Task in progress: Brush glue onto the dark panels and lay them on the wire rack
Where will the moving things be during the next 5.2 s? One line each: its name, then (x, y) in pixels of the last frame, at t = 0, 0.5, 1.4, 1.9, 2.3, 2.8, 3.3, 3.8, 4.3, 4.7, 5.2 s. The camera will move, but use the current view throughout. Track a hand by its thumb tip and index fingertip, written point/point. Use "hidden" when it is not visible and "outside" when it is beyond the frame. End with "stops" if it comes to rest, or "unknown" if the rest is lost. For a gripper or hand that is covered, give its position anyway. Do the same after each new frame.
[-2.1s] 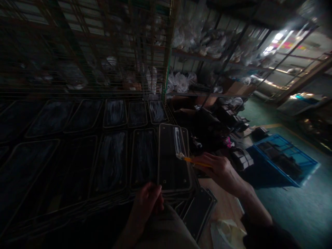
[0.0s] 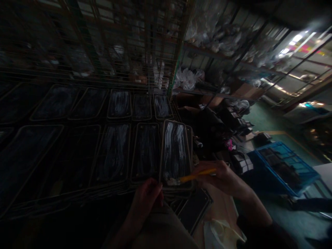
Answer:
yellow-handled glue brush: (191, 177) (185, 126) (202, 192) (203, 139) (194, 144) (198, 141) (195, 142) (193, 142) (204, 140) (198, 132) (200, 134)
dark panel with pale trim: (176, 153) (176, 155) (176, 154) (178, 155) (178, 156) (179, 153) (83, 151) (62, 160) (70, 160) stops
left hand: (162, 182)/(161, 191) (162, 182)/(160, 189) (163, 184)/(161, 188) (165, 183)/(160, 186) (165, 182)/(160, 180) (150, 164)/(157, 153) (44, 180)/(50, 172) (33, 199)/(32, 195) unknown
right hand: (197, 176)/(192, 172) (189, 129)/(186, 127) (213, 200)/(206, 193) (206, 141)/(203, 137) (199, 146)/(195, 143) (193, 157)/(191, 149) (192, 158)/(187, 149) (190, 157)/(186, 148) (202, 154)/(197, 146) (200, 138)/(196, 132) (203, 137)/(199, 133)

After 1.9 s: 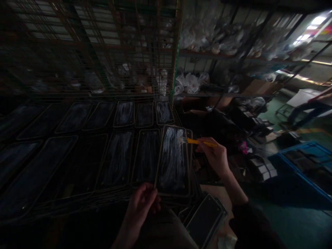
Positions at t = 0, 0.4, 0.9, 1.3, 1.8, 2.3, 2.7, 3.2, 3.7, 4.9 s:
yellow-handled glue brush: (197, 142) (188, 148) (195, 145) (192, 146) (191, 146) (198, 143) (193, 135) (194, 137) (187, 166) (178, 133)
dark panel with pale trim: (173, 160) (173, 160) (166, 157) (82, 157) (71, 166) (78, 166) stops
left hand: (159, 188)/(155, 191) (158, 187)/(156, 185) (136, 168)/(143, 157) (52, 182)/(58, 175) (49, 199)/(49, 195) unknown
right hand: (200, 144)/(198, 140) (192, 150)/(189, 147) (189, 161)/(188, 153) (190, 163)/(185, 153) (188, 162)/(184, 153) (197, 158)/(191, 149) (195, 141)/(192, 135) (196, 140)/(193, 136) (191, 176)/(185, 170) (181, 136)/(178, 134)

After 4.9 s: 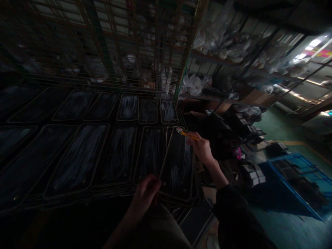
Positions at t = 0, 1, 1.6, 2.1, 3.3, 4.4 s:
yellow-handled glue brush: (187, 134) (181, 191) (194, 136) (198, 198) (207, 164) (206, 164)
dark panel with pale trim: (177, 163) (178, 160) (178, 162) (178, 160) (160, 157) (126, 156)
left hand: (161, 181)/(159, 185) (161, 181)/(159, 187) (161, 181)/(160, 185) (162, 180)/(159, 186) (133, 152)/(135, 149) (110, 185)/(106, 185)
right hand: (191, 138)/(187, 135) (192, 202)/(185, 197) (198, 139)/(194, 136) (208, 210)/(201, 202) (192, 176)/(191, 166) (192, 175)/(191, 166)

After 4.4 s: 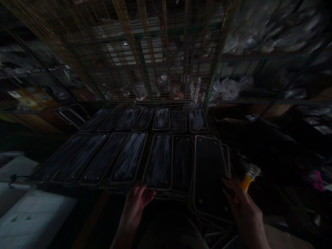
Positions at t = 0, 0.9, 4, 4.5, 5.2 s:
yellow-handled glue brush: (246, 183) (246, 183) outside outside (261, 173)
dark panel with pale trim: (211, 176) (211, 176) hidden hidden (222, 181)
left hand: (147, 183)/(145, 183) (141, 184)/(138, 181) unknown
right hand: (227, 193)/(225, 182) (227, 193)/(226, 182) outside outside (279, 182)/(266, 173)

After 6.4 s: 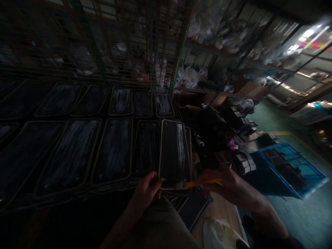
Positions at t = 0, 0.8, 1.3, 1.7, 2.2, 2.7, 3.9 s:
yellow-handled glue brush: (197, 183) (178, 132) (187, 167) (187, 122) (195, 178) (203, 174) (204, 182)
right hand: (205, 184)/(196, 182) (181, 134)/(177, 133) (194, 161)/(189, 162) (191, 124)/(188, 123) (204, 180)/(197, 175) (209, 171)/(203, 170) (212, 184)/(204, 178)

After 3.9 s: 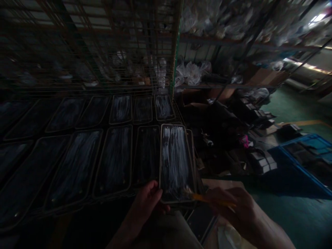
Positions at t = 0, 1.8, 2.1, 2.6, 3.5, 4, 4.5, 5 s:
yellow-handled glue brush: (205, 199) (208, 156) (214, 144) (211, 148) (205, 149) (201, 145) (196, 150) (204, 207)
dark panel with pale trim: (176, 162) (144, 106) stops
right hand: (214, 202)/(205, 194) (199, 170)/(192, 162) (210, 161)/(199, 150) (209, 163)/(205, 155) (210, 158)/(205, 150) (205, 152)/(200, 145) (200, 158)/(194, 152) (214, 215)/(202, 207)

